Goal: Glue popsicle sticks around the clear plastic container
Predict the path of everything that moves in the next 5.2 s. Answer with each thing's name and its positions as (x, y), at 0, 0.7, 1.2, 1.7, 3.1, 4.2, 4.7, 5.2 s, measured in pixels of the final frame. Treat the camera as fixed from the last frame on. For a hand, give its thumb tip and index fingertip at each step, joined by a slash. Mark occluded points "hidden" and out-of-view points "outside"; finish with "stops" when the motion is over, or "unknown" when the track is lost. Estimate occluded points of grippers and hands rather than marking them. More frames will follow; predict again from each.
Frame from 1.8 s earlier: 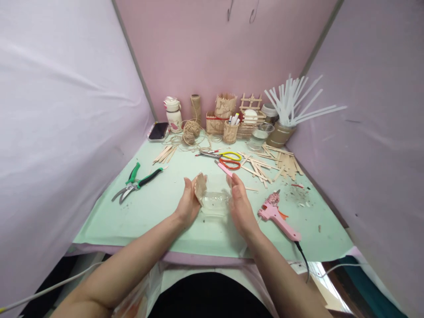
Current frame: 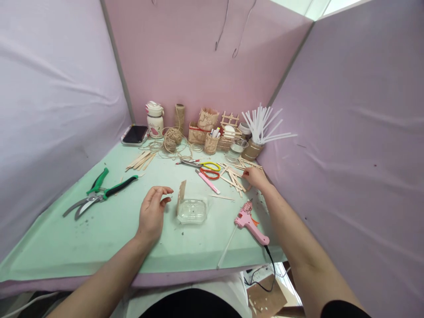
clear plastic container with sticks on one side: (192, 209) (192, 209) (192, 209) (188, 204) (185, 188) stops
wooden popsicle stick: hidden (220, 206) (186, 245) (171, 241) (168, 222) (184, 238) (184, 228) (171, 232)
pink hot glue gun: (247, 219) (247, 219) (247, 219) (247, 219) (245, 221) (220, 211) (221, 210) (211, 227)
left hand: (164, 188)/(165, 195) (166, 201)/(162, 200) (184, 239)/(193, 244) (168, 243)/(176, 242) (168, 224)/(172, 223) (181, 236)/(186, 235) (171, 237)/(171, 228) (165, 240)/(168, 232)

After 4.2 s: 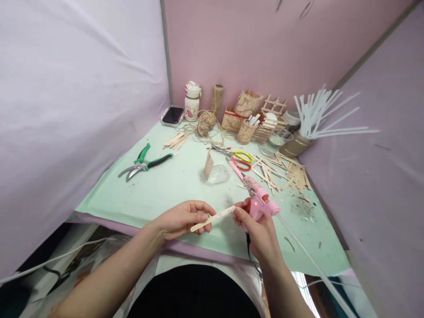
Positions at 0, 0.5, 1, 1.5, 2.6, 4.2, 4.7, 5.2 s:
wooden popsicle stick: (213, 218) (214, 209) (201, 210) (205, 211) stops
pink hot glue gun: (259, 202) (261, 201) (243, 215) (235, 216) (227, 214) (227, 223) (225, 224) (224, 226)
left hand: (212, 216)/(215, 216) (202, 215)/(203, 206) (195, 215)/(199, 209) (199, 218)/(206, 212) (200, 218)/(206, 212) (200, 217)/(206, 212) (200, 219)/(206, 215) (200, 219)/(205, 216)
right hand: (236, 206)/(242, 206) (235, 204)/(242, 204) (237, 222)/(231, 228) (234, 224)/(225, 211) (227, 224)/(221, 211) (227, 237)/(217, 218) unknown

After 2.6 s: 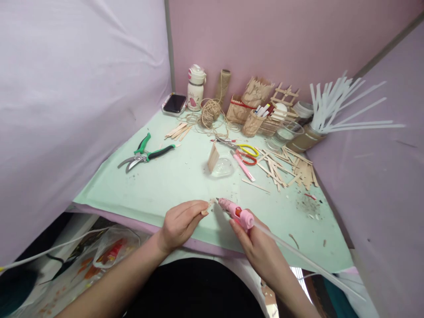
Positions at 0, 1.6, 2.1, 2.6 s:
pink hot glue gun: (237, 214) (237, 224) (235, 225) (233, 225)
right hand: (232, 221)/(225, 206) (232, 234)/(222, 215) unknown

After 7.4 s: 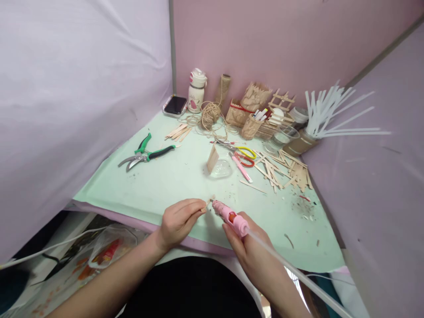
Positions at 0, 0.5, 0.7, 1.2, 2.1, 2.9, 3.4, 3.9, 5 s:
wooden popsicle stick: (208, 205) (208, 205) (208, 205) (208, 204) (205, 201) (205, 200) (205, 200) (205, 200) (211, 215)
pink hot glue gun: hidden hidden (230, 217) (229, 217) (228, 216) (229, 217) (233, 215) (233, 215) (228, 206)
left hand: (201, 210)/(207, 208) (202, 212)/(208, 209) (203, 212)/(209, 209) (202, 211)/(208, 209) (198, 205)/(204, 202) (198, 205)/(203, 202) (199, 204)/(203, 201) (199, 204)/(203, 202) (209, 219)/(215, 215)

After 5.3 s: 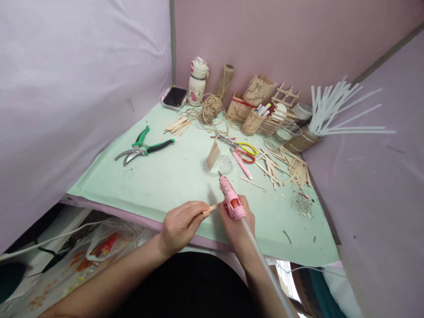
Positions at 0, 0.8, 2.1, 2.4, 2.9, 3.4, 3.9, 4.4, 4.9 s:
wooden popsicle stick: (211, 209) (204, 199) (201, 197) (201, 194) (203, 194) stops
pink hot glue gun: (233, 199) (248, 203) (255, 198) (250, 203) (236, 212) (232, 213) (227, 217) stops
left hand: (205, 213)/(212, 210) (196, 201)/(198, 199) (189, 199)/(190, 194) (190, 198)/(192, 194) (194, 197)/(196, 193) stops
right hand: (224, 203)/(229, 202) (234, 202)/(236, 200) (243, 195)/(247, 198) (240, 201)/(241, 201) (225, 214)/(230, 217) (223, 214)/(232, 223) (217, 220)/(227, 226) (212, 223)/(223, 224) (213, 220)/(225, 226)

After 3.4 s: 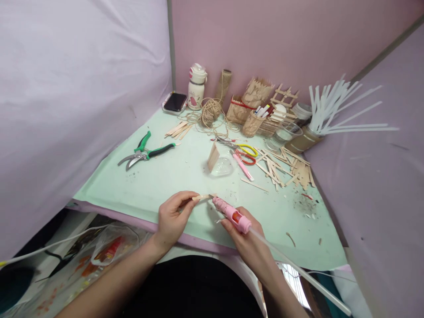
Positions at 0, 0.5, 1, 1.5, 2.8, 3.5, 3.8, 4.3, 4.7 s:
pink hot glue gun: (232, 216) (228, 219) (224, 220) (225, 219) (224, 220) (223, 222) (222, 224) stops
right hand: (223, 216)/(233, 225) (218, 223)/(228, 229) (212, 225)/(224, 227) (214, 223)/(226, 228) (212, 226)/(226, 228) (211, 227)/(225, 230) (210, 228)/(222, 231) stops

